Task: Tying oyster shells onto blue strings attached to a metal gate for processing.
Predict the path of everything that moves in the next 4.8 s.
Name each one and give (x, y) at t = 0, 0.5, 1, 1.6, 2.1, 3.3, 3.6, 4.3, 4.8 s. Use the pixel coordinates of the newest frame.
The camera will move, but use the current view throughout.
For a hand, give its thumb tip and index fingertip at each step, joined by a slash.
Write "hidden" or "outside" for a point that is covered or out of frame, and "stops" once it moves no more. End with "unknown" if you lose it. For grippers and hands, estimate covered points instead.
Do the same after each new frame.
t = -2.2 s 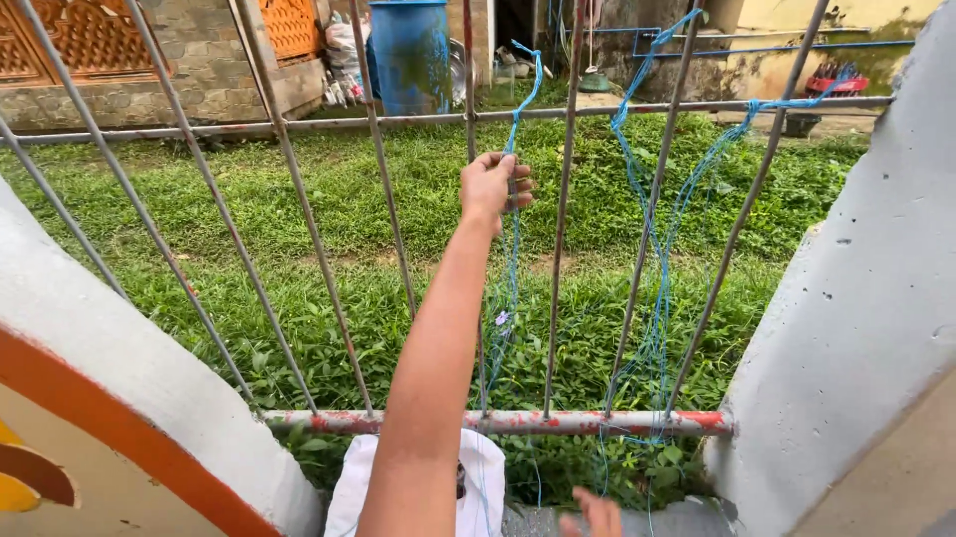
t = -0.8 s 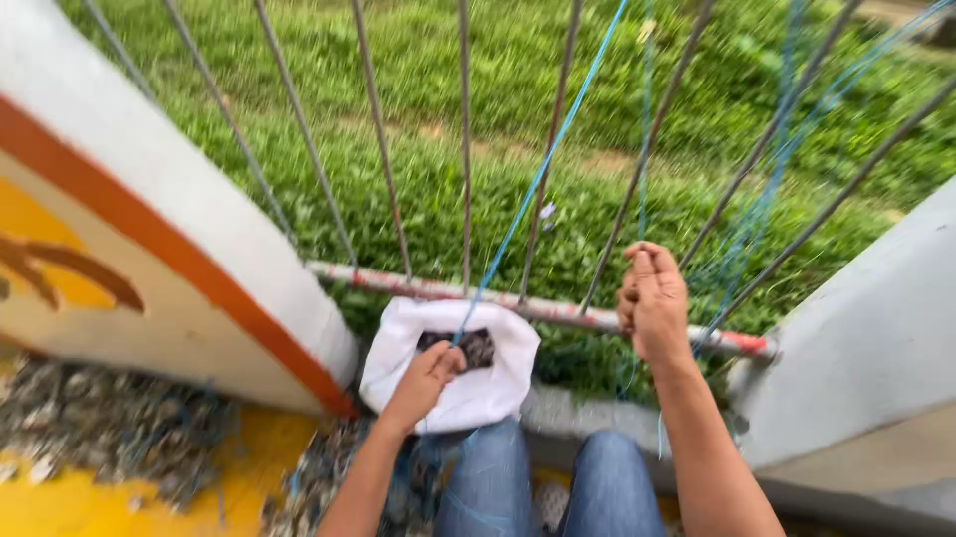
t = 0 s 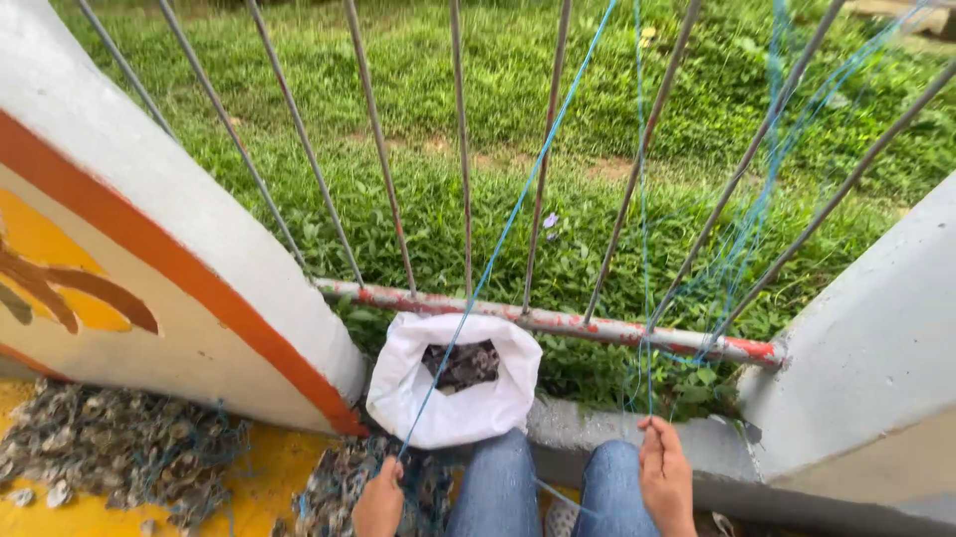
pale oyster shell with dark markings: hidden hidden hidden hidden hidden (505, 388) (562, 454) (510, 435) (522, 449)
single blue string: (647, 283) (630, 218) (616, 160) (602, 226) (619, 226) (610, 230) (605, 244) (587, 313) (575, 359)
bunch of blue strings: (508, 231) (509, 201) (499, 215) (564, 188) stops
left hand: (397, 469)/(398, 468) (389, 433)/(394, 429) (385, 428)/(377, 417) (471, 359)/(477, 345) (491, 346)/(486, 342) (507, 379)/(514, 368) (564, 437)/(576, 440) (512, 419)/(526, 421) (512, 427)/(530, 422)
right hand: (648, 427)/(641, 421) (557, 379)/(561, 377) (566, 380)/(573, 376) (565, 447)/(563, 433) (576, 459)/(572, 451) (572, 460)/(565, 455) (573, 479)/(570, 457) unknown

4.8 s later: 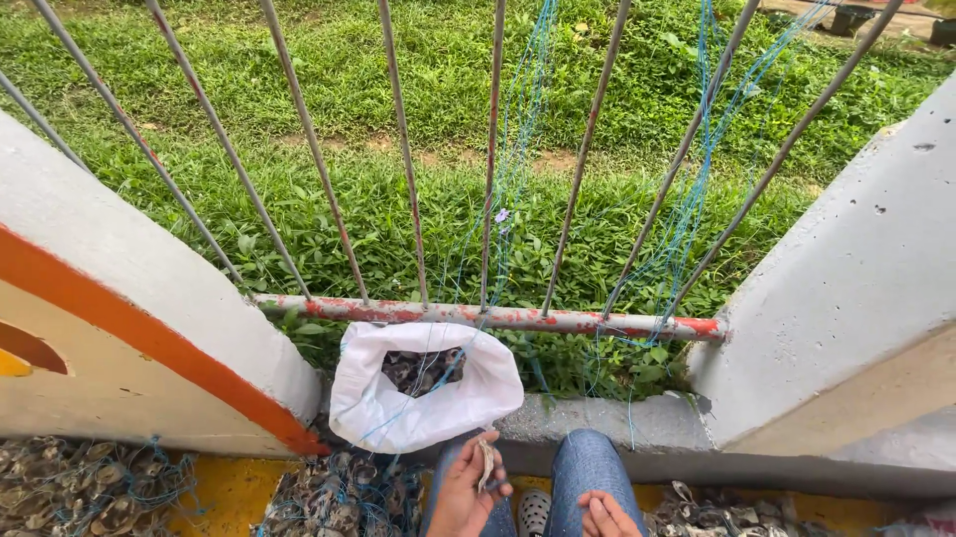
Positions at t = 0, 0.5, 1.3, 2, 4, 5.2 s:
pale oyster shell with dark markings: (485, 465) (540, 407) (545, 415) (563, 464) (619, 464) (562, 53)
single blue string: (535, 365) (690, 395) (683, 450) (618, 403) (604, 386) (612, 256)
left hand: (474, 444)/(492, 436) (521, 390)/(558, 384) (515, 406)/(561, 389) (563, 458)/(563, 432) (610, 470)/(612, 455) (560, 25)/(558, 20)
right hand: (592, 496)/(583, 494) (632, 414)/(626, 400) (616, 433)/(620, 419) (601, 428)/(598, 418) (608, 479)/(637, 442) unknown

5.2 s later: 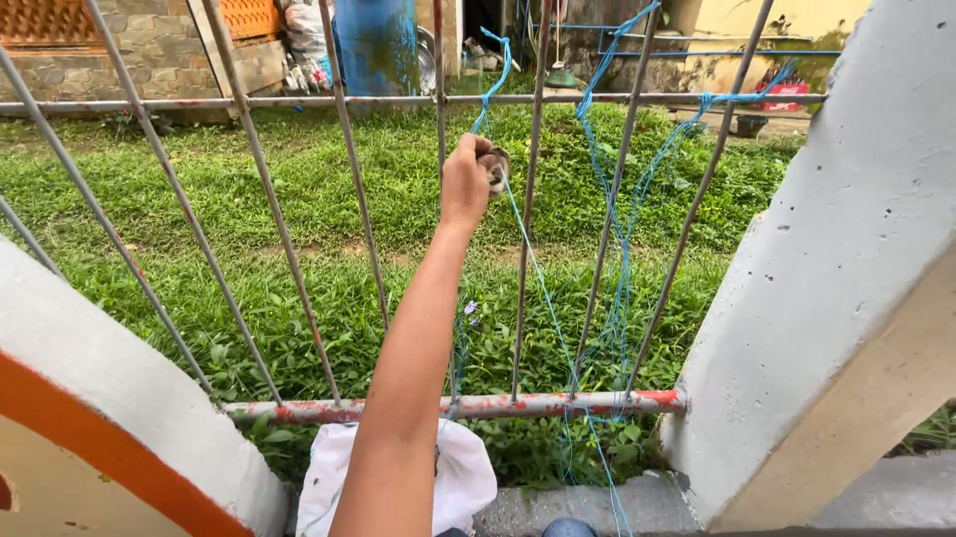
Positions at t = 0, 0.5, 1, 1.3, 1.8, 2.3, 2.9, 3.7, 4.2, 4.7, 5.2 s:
pale oyster shell with dark markings: (494, 170) (490, 148) (492, 150) (492, 151) (488, 148) (485, 146) (484, 145) (483, 152) stops
single blue string: (560, 336) (566, 319) (555, 290) (509, 223) (514, 161) (496, 129) (489, 124) (492, 124) (502, 152) (531, 192) (559, 232)
left hand: (490, 150)/(488, 146) (481, 138)/(486, 126) (479, 135)/(482, 119) (482, 136)/(483, 121) (482, 136)/(482, 122) (486, 135)/(484, 129) (484, 135)/(481, 132) (481, 139)/(482, 132) (472, 135)/(483, 126) (475, 143)/(486, 133) (472, 147)/(483, 130)

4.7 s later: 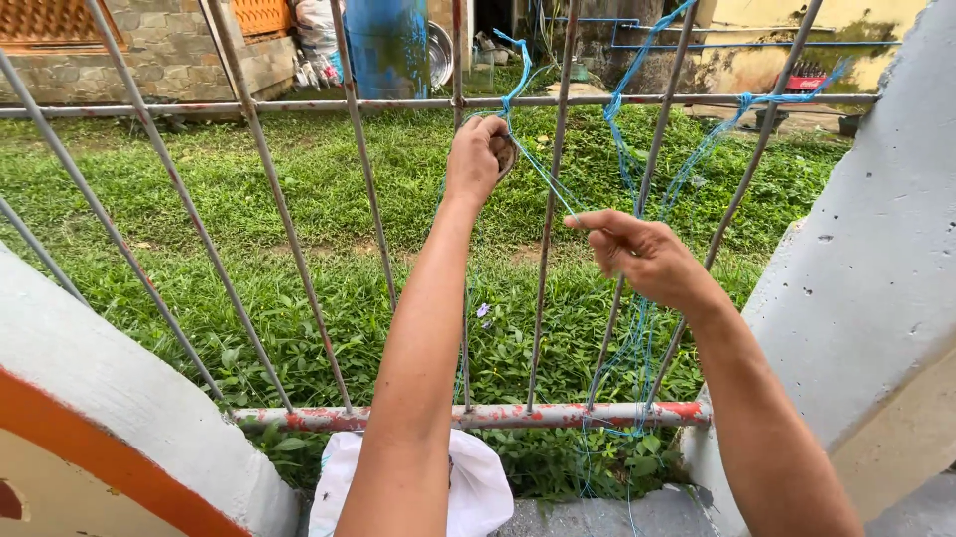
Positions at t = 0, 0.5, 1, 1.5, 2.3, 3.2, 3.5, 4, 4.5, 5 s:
pale oyster shell with dark markings: (505, 154) (498, 154) (497, 156) (507, 158) (504, 159) (506, 179) stops
single blue string: (556, 194) (585, 238) (589, 275) (524, 302) (520, 248) (518, 300) (514, 306) (540, 321) (548, 324) (560, 324)
left hand: (494, 139)/(506, 129) (490, 144)/(502, 126) (489, 139)/(495, 125) (500, 134)/(502, 127) (498, 130)/(497, 122) (502, 170)/(485, 144) (515, 348)/(528, 345) outside/(550, 535) outside (395, 479)/(392, 474)
right hand: (589, 241)/(572, 230) (623, 292)/(619, 284) (630, 315)/(616, 310) outside/(582, 535) (519, 277)/(509, 270) (519, 379)/(505, 367) (531, 481)/(520, 475) (544, 470)/(532, 448) (563, 475)/(552, 473) (578, 473)/(566, 469)

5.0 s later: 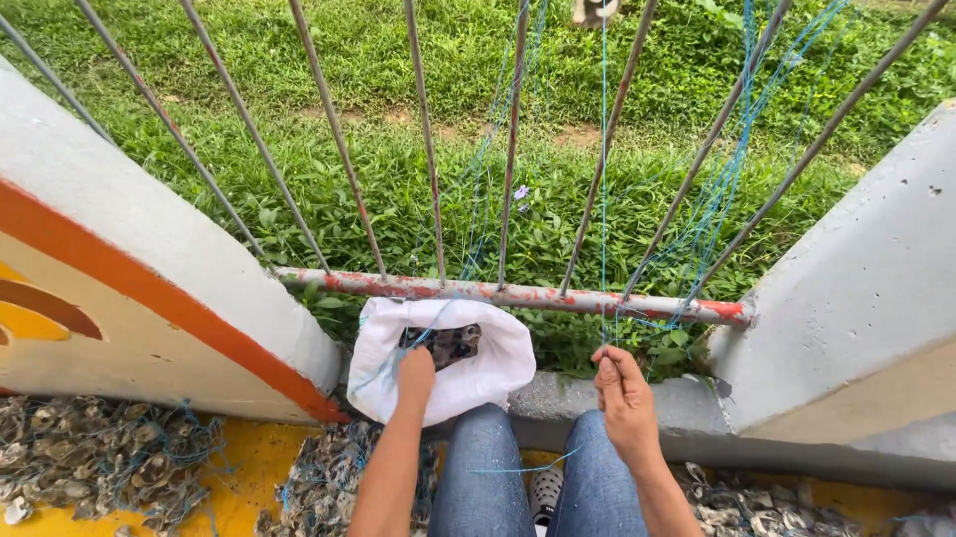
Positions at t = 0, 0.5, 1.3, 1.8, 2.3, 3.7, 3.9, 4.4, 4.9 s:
gray-brown oyster shell: hidden hidden (422, 344) (504, 368) (523, 374) (510, 412) (514, 413) (542, 422) (551, 426)
single blue string: (603, 216) (601, 220) (587, 220) (578, 222) (576, 231) (559, 442) (604, 336) (639, 357) (598, 364)
left hand: (421, 358)/(418, 353) (408, 356)/(406, 359) (407, 341)/(409, 345) (485, 387)/(493, 362) (510, 392)/(512, 339) (494, 395)/(514, 387) (495, 392)/(509, 376) (543, 412)/(537, 387) (553, 415)/(550, 392)
right hand: (602, 366)/(591, 362) (598, 368)/(586, 365) (585, 368)/(575, 364) (563, 365)/(551, 368) (542, 385)/(544, 381) (650, 503)/(650, 500) (649, 458)/(648, 453) (592, 386)/(587, 382) (582, 402)/(572, 400)

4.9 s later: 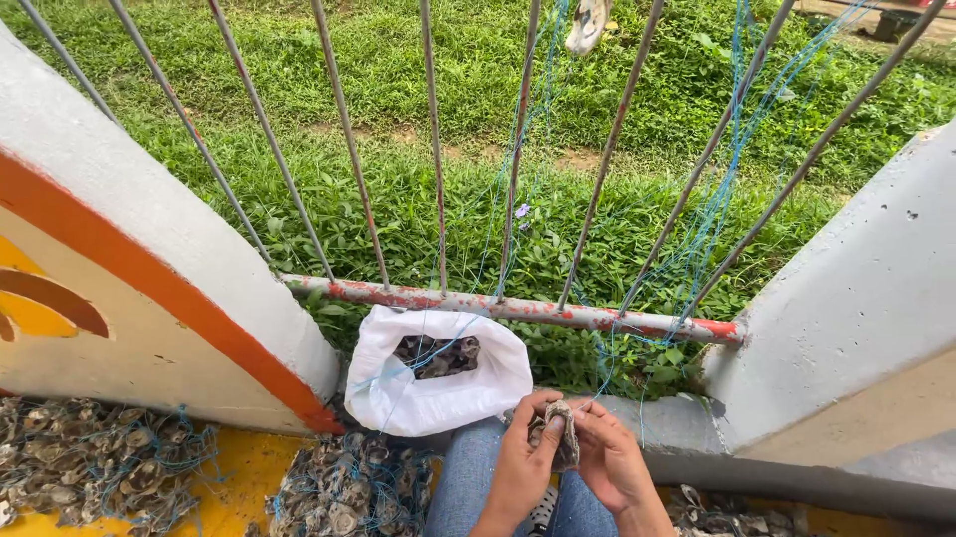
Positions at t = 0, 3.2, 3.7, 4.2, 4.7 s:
gray-brown oyster shell: (556, 433) (556, 167) (561, 167) stops
single blue string: (603, 373) (635, 310) (644, 311) (692, 244) (612, 180)
left hand: (558, 421)/(556, 398) (554, 159)/(553, 135) (562, 155)/(562, 133) (566, 151)/(559, 135) (567, 141)/(562, 130)

